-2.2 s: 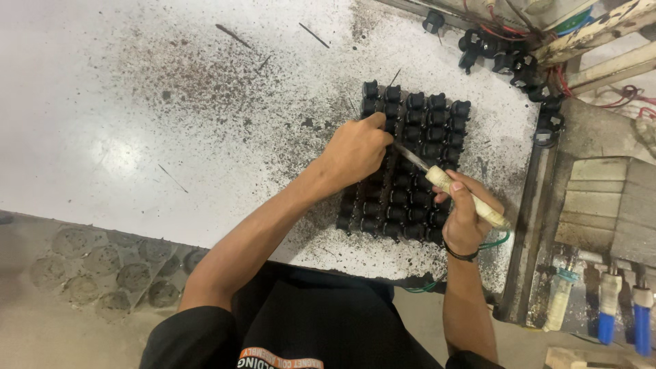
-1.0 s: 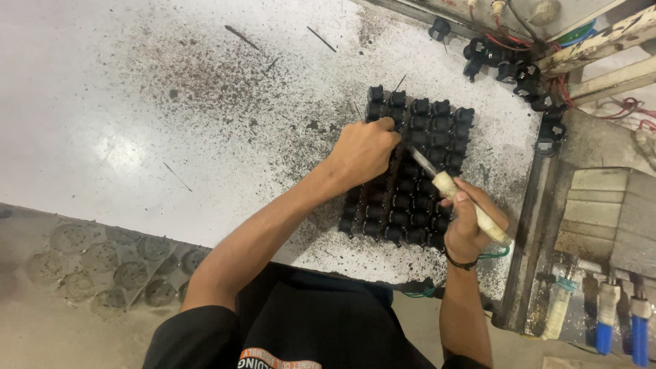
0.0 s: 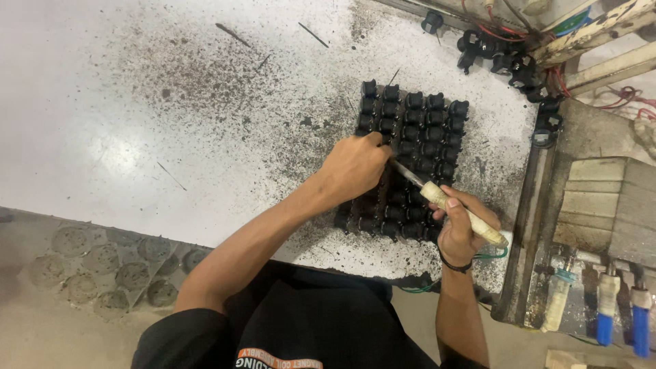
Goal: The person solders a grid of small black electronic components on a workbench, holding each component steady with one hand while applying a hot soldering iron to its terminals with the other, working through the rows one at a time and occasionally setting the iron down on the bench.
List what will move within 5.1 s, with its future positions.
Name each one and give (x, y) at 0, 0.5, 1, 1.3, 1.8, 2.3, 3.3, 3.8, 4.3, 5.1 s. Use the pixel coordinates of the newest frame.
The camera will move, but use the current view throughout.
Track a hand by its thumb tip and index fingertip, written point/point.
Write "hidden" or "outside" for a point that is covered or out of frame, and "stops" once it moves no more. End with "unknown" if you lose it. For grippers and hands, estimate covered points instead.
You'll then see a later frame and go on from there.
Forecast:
soldering iron with cream handle: (446, 201) (446, 198) (440, 206) (446, 204) (456, 217) (444, 219) (441, 221) (440, 223) (444, 223) (436, 228)
left hand: (379, 161)/(381, 156) (371, 159)/(381, 158) (371, 161)/(375, 159) (373, 158)/(377, 158) (369, 163)/(375, 155) (373, 179)/(375, 173) stops
right hand: (455, 201)/(447, 191) (458, 195)/(451, 187) (447, 204)/(443, 192) (455, 203)/(452, 190) (471, 221)/(469, 210) (454, 219)/(448, 208) (454, 223)/(450, 213) (449, 225)/(444, 213) (453, 229)/(451, 215) (441, 232)/(440, 218)

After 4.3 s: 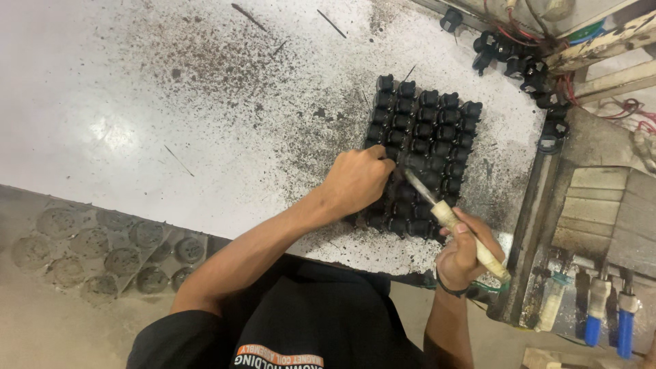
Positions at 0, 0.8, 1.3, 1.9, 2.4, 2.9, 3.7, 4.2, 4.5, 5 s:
soldering iron with cream handle: (454, 222) (447, 227) (451, 227) (443, 240) (446, 237) (445, 235) (447, 242) (439, 247) (433, 250) (438, 242)
left hand: (382, 173)/(382, 172) (381, 173)/(384, 169) (386, 172)/(389, 164) (375, 194)/(381, 187) (373, 198)/(382, 187) (377, 190)/(382, 187) stops
right hand: (463, 229)/(461, 215) (452, 231)/(451, 218) (453, 227)/(452, 214) (456, 245)/(450, 231) (461, 241)/(451, 229) (462, 241)/(453, 228) (458, 244)/(453, 232) (440, 250)/(440, 236) (428, 250)/(432, 234) (449, 248)/(444, 232)

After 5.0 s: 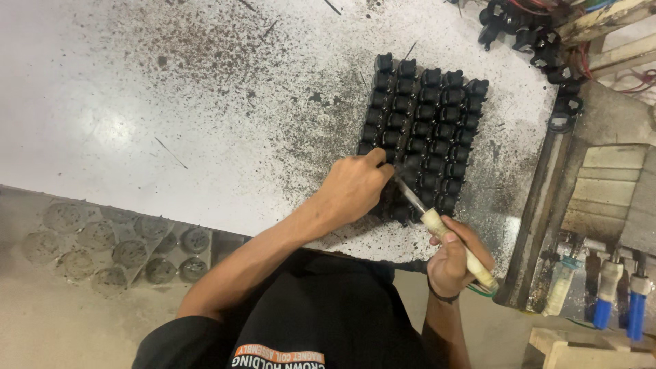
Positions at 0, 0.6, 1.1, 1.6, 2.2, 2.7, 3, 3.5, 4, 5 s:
soldering iron with cream handle: (442, 230) (449, 234) (473, 235) (444, 248) (446, 244) (441, 243) (449, 246) (439, 250) (442, 268) (441, 265)
left hand: (375, 180)/(380, 175) (376, 181)/(383, 175) (379, 181)/(380, 171) (372, 203)/(379, 191) (376, 202)/(380, 191) (374, 199)/(380, 189) (372, 199)/(377, 193) (369, 198)/(380, 186) (369, 221)/(378, 201) (368, 225)/(375, 212)
right hand: (453, 235)/(447, 219) (458, 238)/(454, 223) (485, 243)/(474, 229) (456, 256)/(451, 238) (462, 248)/(451, 235) (455, 249)/(448, 236) (462, 253)/(454, 238) (449, 256)/(446, 242) (455, 274)/(453, 257) (455, 270)/(447, 255)

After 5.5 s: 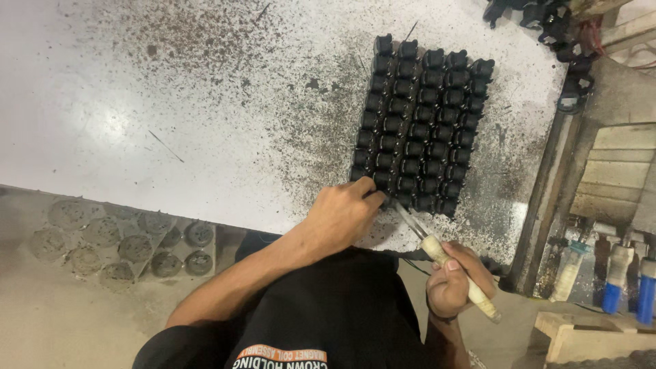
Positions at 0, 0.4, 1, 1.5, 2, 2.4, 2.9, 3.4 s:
soldering iron with cream handle: (443, 257) (444, 260) (487, 263) (459, 267) (463, 262) (461, 267) (462, 265) (491, 261)
left hand: (371, 212)/(378, 198) (369, 211)/(375, 199) (363, 214)/(388, 194) (392, 219)/(405, 203) (396, 221)/(402, 209) (394, 219)/(402, 207) (403, 229)/(399, 208) (405, 215)/(415, 202)
right hand: (457, 265)/(464, 256) (455, 264)/(465, 255) (504, 274)/(504, 259) (473, 277)/(476, 266) (479, 269)/(473, 256) (475, 274)/(470, 259) (475, 274)/(472, 262) (509, 271)/(505, 258)

